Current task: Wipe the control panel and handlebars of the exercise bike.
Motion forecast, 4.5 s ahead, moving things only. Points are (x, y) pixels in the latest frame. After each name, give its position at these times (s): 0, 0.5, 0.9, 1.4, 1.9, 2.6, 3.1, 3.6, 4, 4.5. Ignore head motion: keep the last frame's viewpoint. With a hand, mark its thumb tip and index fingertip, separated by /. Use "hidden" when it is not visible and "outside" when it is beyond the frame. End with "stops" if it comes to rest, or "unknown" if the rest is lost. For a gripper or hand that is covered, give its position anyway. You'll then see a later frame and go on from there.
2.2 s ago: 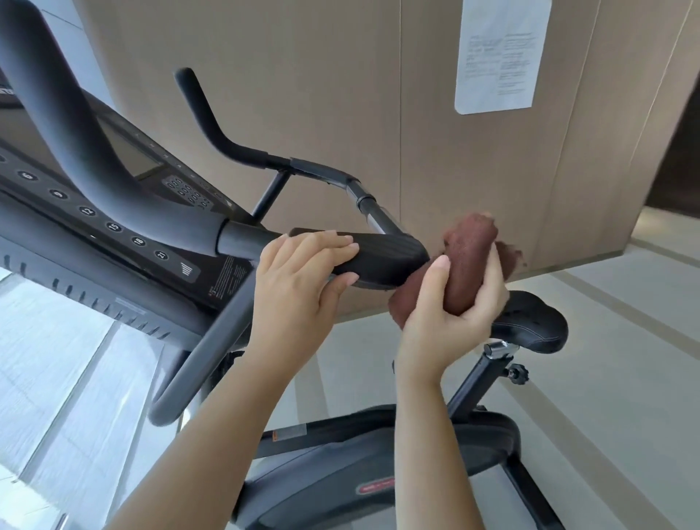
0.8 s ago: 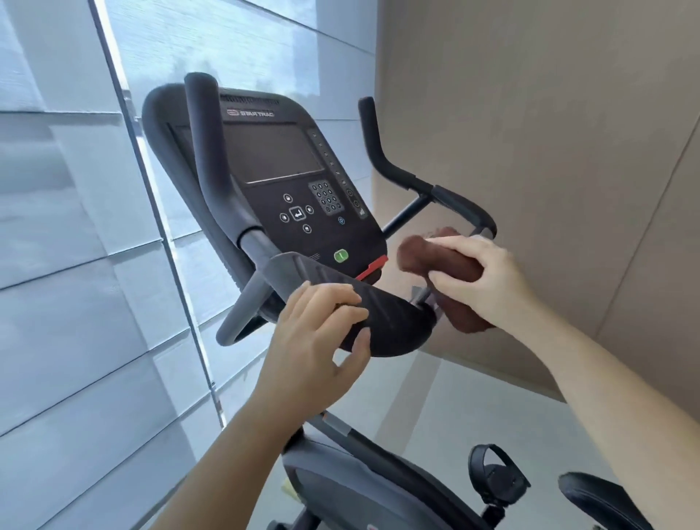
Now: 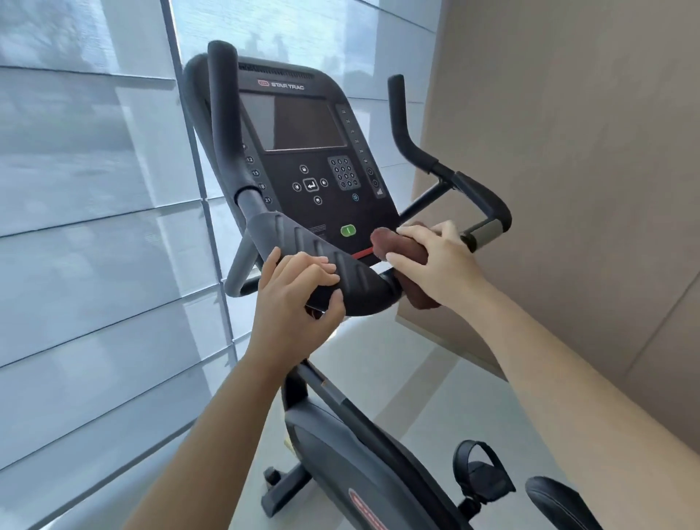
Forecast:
brown cleaning cloth: (405, 258) (395, 258) (419, 254) (422, 252) (437, 255) (422, 263) (453, 247) (496, 221) stops
left hand: (335, 290)/(330, 289) (374, 290)/(367, 284) (367, 285)/(366, 281) (367, 283)/(370, 279) (366, 285)/(363, 282) (365, 285)/(365, 282) (433, 276)/(434, 266) (457, 253)/(449, 249) (466, 243)/(457, 243) (460, 243)/(457, 240)
right hand: (391, 253)/(396, 226) (394, 288)/(371, 240) (399, 261)/(380, 260) (412, 257)/(391, 257) (433, 262)/(429, 239) (417, 271)/(411, 249) (453, 250)/(443, 233) (503, 221)/(488, 208) (501, 223)/(481, 212) (489, 222)/(473, 210)

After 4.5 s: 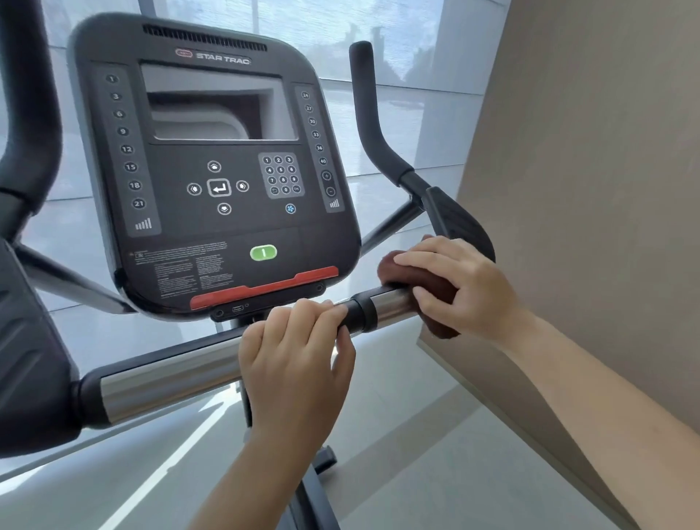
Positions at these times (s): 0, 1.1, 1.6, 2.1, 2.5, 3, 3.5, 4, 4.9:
brown cleaning cloth: (424, 284) (451, 296) (448, 296) (426, 288) (378, 295) (309, 327) (299, 512) hidden hidden
left hand: (332, 318)/(335, 310) (339, 324)/(335, 312) (342, 330)/(335, 314) (330, 335)/(335, 321) (318, 339)/(330, 326) (209, 415)/(224, 386) outside unknown
right hand: (415, 283)/(398, 257) (434, 300)/(452, 273) (424, 304)/(446, 281) (418, 283)/(414, 259) (368, 290)/(363, 261) (300, 324)/(300, 284) (295, 505)/(301, 431) unknown

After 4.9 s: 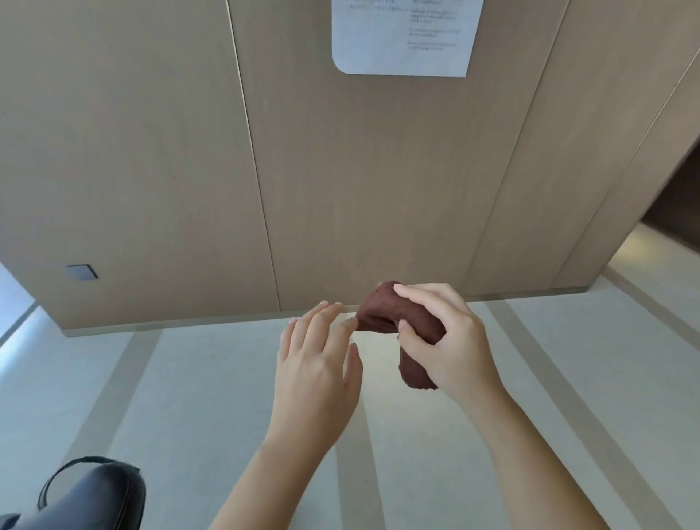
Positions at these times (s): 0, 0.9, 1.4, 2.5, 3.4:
brown cleaning cloth: (405, 321) (154, 193) (57, 159) outside outside
left hand: (344, 349)/(350, 326) (141, 246)/(135, 228) (52, 208)/(38, 192) outside outside
right hand: (402, 324)/(391, 289) (152, 196)/(133, 177) (56, 162)/(30, 146) outside outside

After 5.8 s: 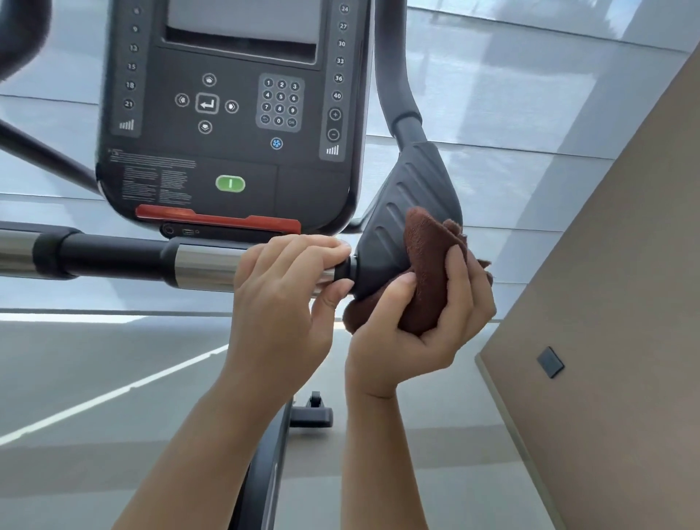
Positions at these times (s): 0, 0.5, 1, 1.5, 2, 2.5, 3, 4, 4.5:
brown cleaning cloth: hidden (461, 191) (401, 170) (442, 202) (423, 239) (453, 163) (493, 195) (467, 196) (506, 220)
left hand: (341, 272)/(342, 254) (339, 275)/(338, 259) (340, 280)/(340, 260) (342, 274)/(340, 257) (343, 275)/(342, 256) (407, 272)/(381, 226) (400, 266)/(386, 223) (419, 251)/(391, 221) (414, 246)/(410, 201)

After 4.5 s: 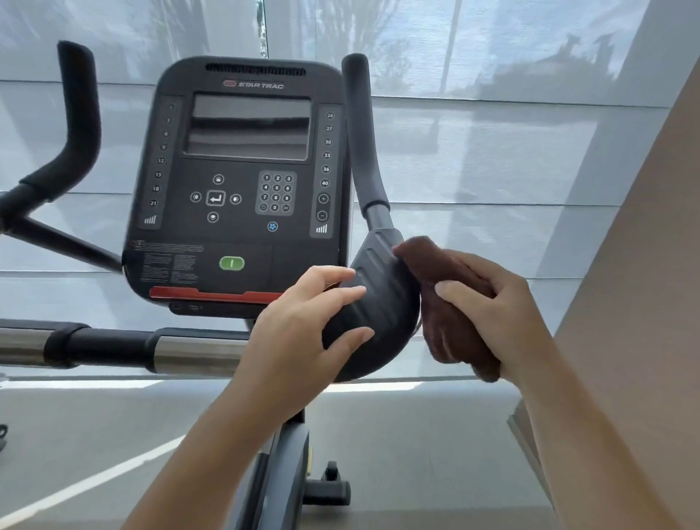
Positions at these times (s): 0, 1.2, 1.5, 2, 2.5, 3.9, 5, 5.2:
brown cleaning cloth: (448, 303) (398, 182) (374, 95) (398, 107) (377, 140) (348, 98) (330, 115) (339, 135)
left hand: (367, 328)/(363, 287) (378, 197)/(373, 169) (369, 202)/(373, 176) (366, 206)/(372, 180) (369, 205)/(370, 180) (367, 205)/(360, 191) (383, 281)/(394, 232) (385, 278)/(394, 230)
right hand: (439, 285)/(425, 252) (385, 187)/(379, 163) (375, 89)/(377, 60) (397, 108)/(398, 77) (370, 140)/(370, 109) (346, 103)/(341, 76) (339, 118)/(325, 107) (338, 146)/(330, 133)

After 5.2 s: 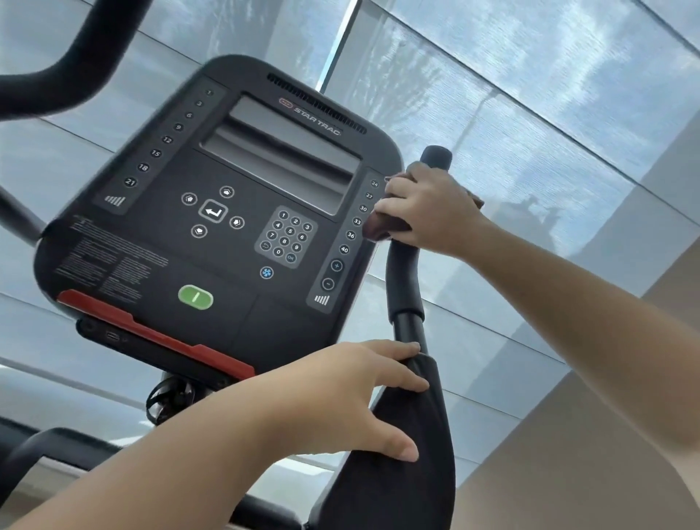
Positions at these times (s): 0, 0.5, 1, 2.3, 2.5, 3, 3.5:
brown cleaning cloth: (392, 215) (392, 189) (373, 252) (440, 320) (445, 327) (444, 347) (452, 300)
left hand: (424, 443)/(444, 371) (431, 442)/(449, 365) (424, 436)/(442, 365) (439, 427)/(450, 372) (455, 435)/(450, 372) (440, 416)/(433, 360) (455, 343)/(450, 314)
right hand: (386, 226)/(381, 208) (402, 187)/(391, 164) (365, 251)/(364, 238) (433, 302)/(432, 288) (436, 310)/(437, 294) (441, 329)/(444, 313) (453, 285)/(457, 272)

